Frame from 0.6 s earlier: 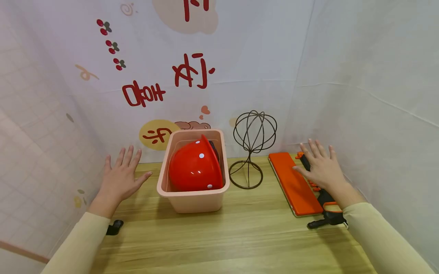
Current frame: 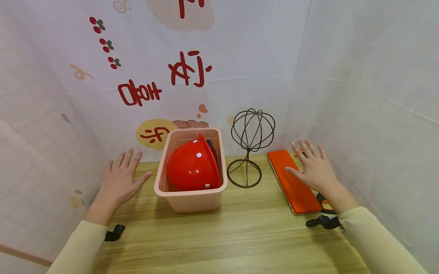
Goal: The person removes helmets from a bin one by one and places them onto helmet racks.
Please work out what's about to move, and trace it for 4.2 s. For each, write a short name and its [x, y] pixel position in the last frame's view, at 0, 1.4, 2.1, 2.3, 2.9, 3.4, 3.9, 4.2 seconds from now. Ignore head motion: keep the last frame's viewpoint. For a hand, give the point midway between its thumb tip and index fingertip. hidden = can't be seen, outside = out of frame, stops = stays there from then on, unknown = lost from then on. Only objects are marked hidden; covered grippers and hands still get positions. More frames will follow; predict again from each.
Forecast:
left hand: [143, 164] [165, 169] [171, 171] stops
right hand: [291, 157] [244, 166] [226, 159] [220, 156] [209, 162] [207, 162] [210, 159] [213, 155]

